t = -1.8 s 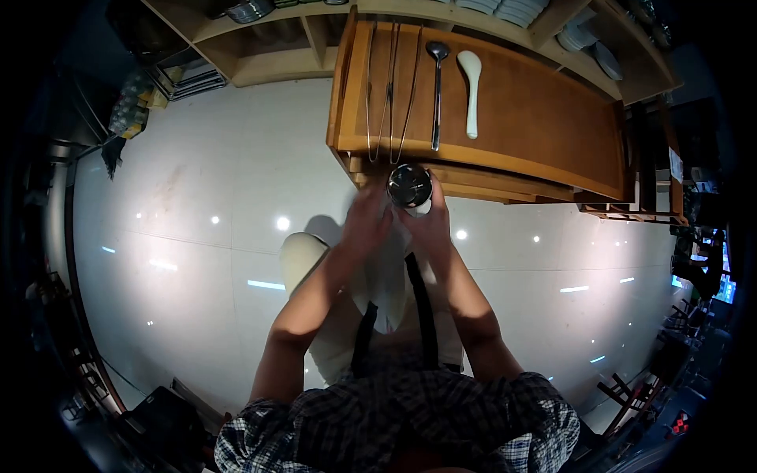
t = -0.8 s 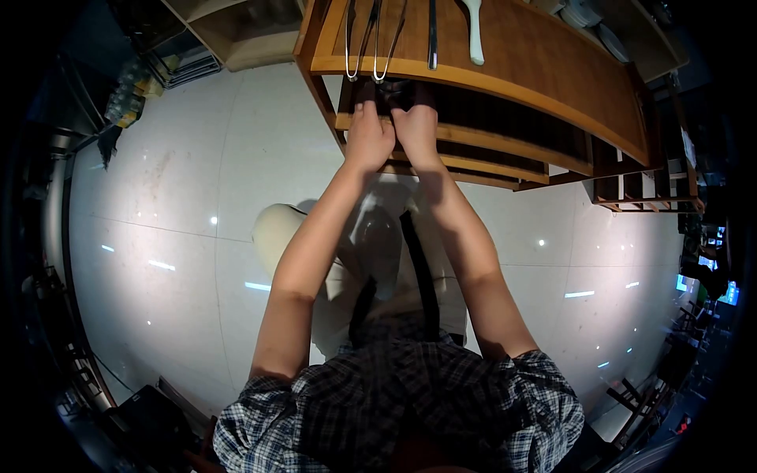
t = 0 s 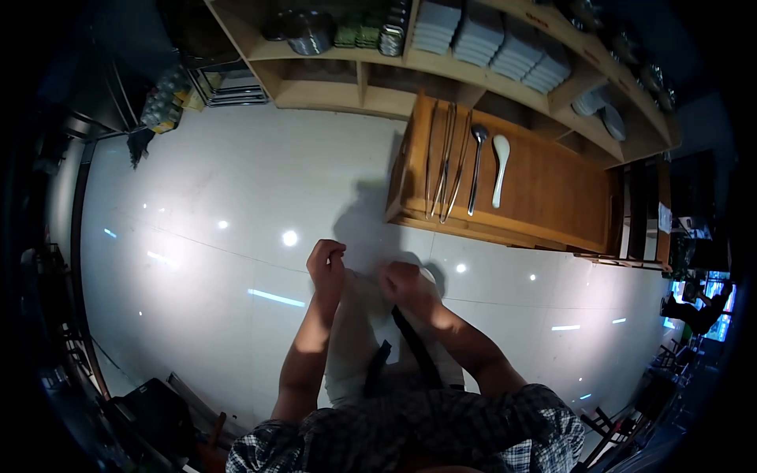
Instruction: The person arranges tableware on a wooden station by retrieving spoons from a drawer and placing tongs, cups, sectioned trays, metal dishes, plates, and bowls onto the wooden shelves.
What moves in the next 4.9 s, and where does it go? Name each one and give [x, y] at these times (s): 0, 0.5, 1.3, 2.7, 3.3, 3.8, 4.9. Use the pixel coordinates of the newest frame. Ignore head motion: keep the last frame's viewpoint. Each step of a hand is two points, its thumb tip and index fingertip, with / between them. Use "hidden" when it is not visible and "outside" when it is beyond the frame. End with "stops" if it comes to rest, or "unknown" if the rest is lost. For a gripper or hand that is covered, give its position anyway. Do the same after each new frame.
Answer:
green three-section tray: [347, 33] [347, 33] [347, 33] [346, 27] [342, 46] [329, 63] [325, 74]
left hand: [334, 249]/[341, 247] [175, 176]/[178, 173] [272, 13]/[278, 4] [321, 59]/[330, 58] [313, 52]/[329, 55] [319, 64]/[324, 64] [314, 70]/[321, 70]
right hand: [381, 276]/[376, 270] [317, 164]/[295, 152] [347, 32]/[346, 29] [345, 44]/[344, 41] [338, 72]/[335, 66] [326, 91]/[323, 83] [339, 45]/[339, 39]

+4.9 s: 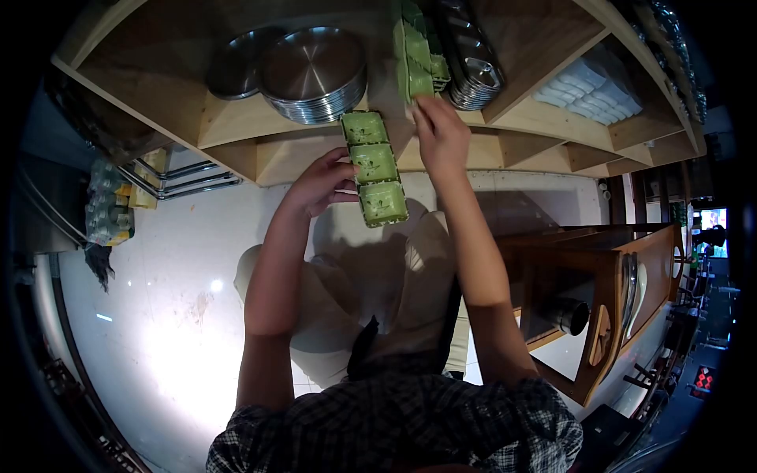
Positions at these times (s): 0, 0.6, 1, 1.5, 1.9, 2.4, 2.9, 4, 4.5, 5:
green three-section tray: [414, 57] [400, 153] [405, 155] [402, 151] [404, 192] hidden hidden [705, 355] [687, 295] [663, 279]
left hand: [359, 168]/[359, 155] [378, 164]/[377, 148] [383, 167]/[383, 148] [389, 155]/[390, 149] [390, 209]/[390, 190] unknown
right hand: [415, 114]/[416, 101] [425, 220]/[416, 205] [428, 195]/[433, 173] [410, 174]/[424, 146] [437, 197]/[439, 180] unknown

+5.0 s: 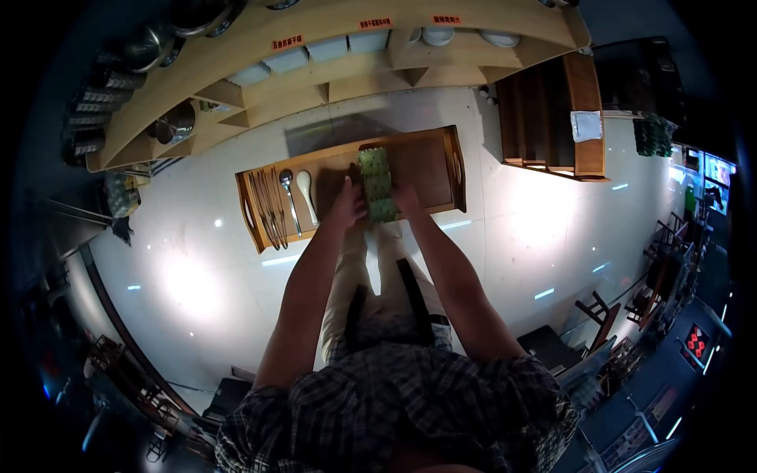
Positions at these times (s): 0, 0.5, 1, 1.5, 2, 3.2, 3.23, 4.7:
green three-section tray: [377, 184] [365, 186] stops
left hand: [346, 177]/[362, 185] [332, 179]/[348, 187] [328, 186]/[346, 191] [303, 222]/[327, 214] [254, 272]/[258, 263] [137, 224]/[141, 218] [136, 221]/[140, 216] [196, 151]/[203, 148]
right hand: [386, 185]/[387, 182] [386, 170]/[380, 182] [386, 179]/[378, 186] [419, 195]/[397, 193] [328, 237]/[322, 233] [177, 194]/[174, 189] [174, 192]/[172, 186] [216, 110]/[216, 107]

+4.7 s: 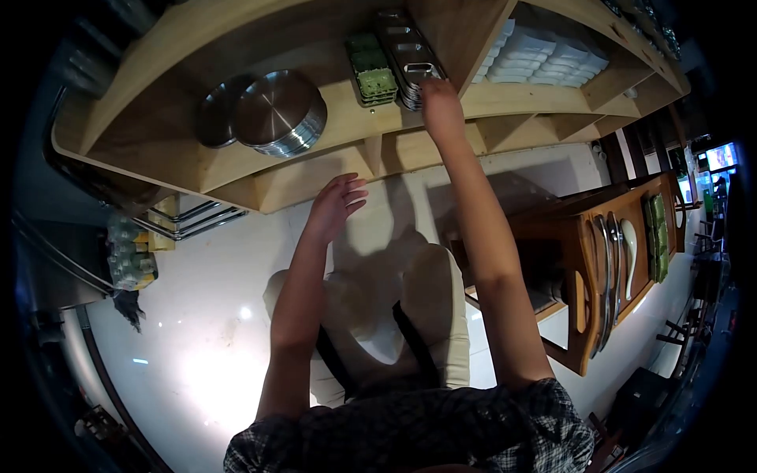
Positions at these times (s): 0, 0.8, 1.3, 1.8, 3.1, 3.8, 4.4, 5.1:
steel four-section tray: [410, 53] [407, 63] [377, 96] [358, 148] [375, 164] [361, 162] [361, 166] hidden
steel four-section tray: hidden hidden [408, 72] [408, 72] [409, 56] [377, 160] [376, 161] [363, 159]
left hand: [343, 179]/[356, 175] [306, 155]/[343, 147] [309, 158]/[340, 152] [349, 175]/[359, 163] [371, 189]/[374, 178] [371, 185]/[372, 174] [374, 187]/[376, 172] [362, 222]/[378, 200]
right hand: [426, 94]/[424, 89] [417, 99]/[415, 92] [399, 158]/[390, 149] [377, 225]/[370, 215] [422, 92]/[420, 83] [404, 228]/[394, 216] [387, 226]/[399, 205] [386, 237]/[424, 176]

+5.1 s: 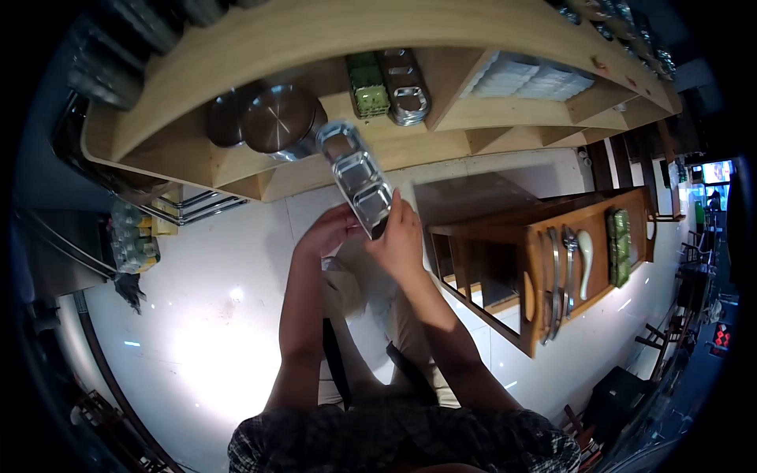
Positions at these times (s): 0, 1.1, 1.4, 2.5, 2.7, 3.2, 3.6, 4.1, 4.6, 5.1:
green three-section tray: [619, 247] [619, 247] [619, 247] [621, 244] [605, 242] [584, 246] [580, 250] [580, 249] [584, 246] [602, 244]
steel four-section tray: [357, 177] outside outside [678, 263] [665, 245] [638, 221] [638, 225] [641, 223] [633, 224] [631, 224]
left hand: [355, 222]/[368, 204] outside outside/[589, 462] [664, 283]/[673, 254] [651, 273]/[655, 246] [630, 273]/[630, 251] [626, 274]/[623, 255] [622, 254]/[619, 237] [627, 247]/[622, 229] [644, 238]/[641, 231]
right hand: [373, 234]/[404, 190] outside outside [676, 300]/[682, 283] [666, 280]/[671, 265] [641, 252]/[649, 233] [644, 243]/[650, 230] [650, 240]/[654, 229] [641, 250]/[648, 224] [640, 251]/[647, 227]

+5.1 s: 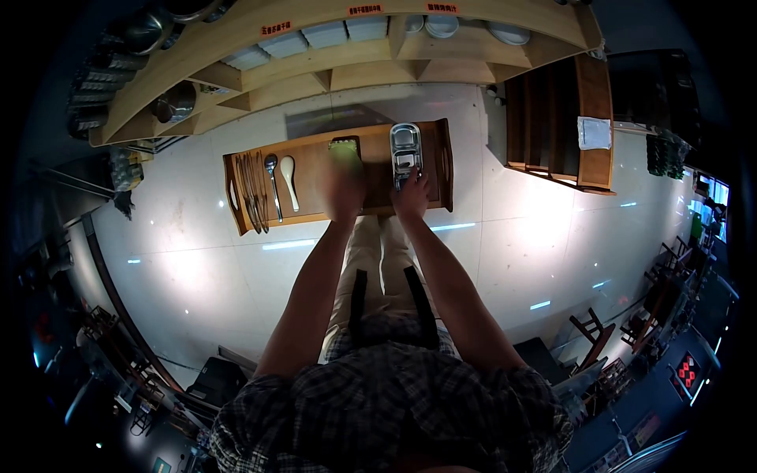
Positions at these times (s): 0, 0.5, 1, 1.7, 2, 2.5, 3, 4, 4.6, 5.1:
left hand: [358, 172]/[344, 164] [354, 198]/[345, 185] [300, 243]/[303, 239] [201, 270]/[204, 264] [213, 267]/[214, 261] [209, 254]/[207, 244] [159, 231]/[156, 222] [142, 179]/[137, 166] [168, 136]/[159, 128] [165, 139]/[154, 135]
right hand: [394, 190]/[417, 166] [411, 195]/[423, 177] [402, 224]/[402, 219] [299, 258]/[289, 251] [300, 257]/[288, 252] [301, 234]/[293, 232] [216, 221]/[211, 220] [161, 155]/[159, 142] [169, 123]/[166, 116] [168, 127]/[166, 126]

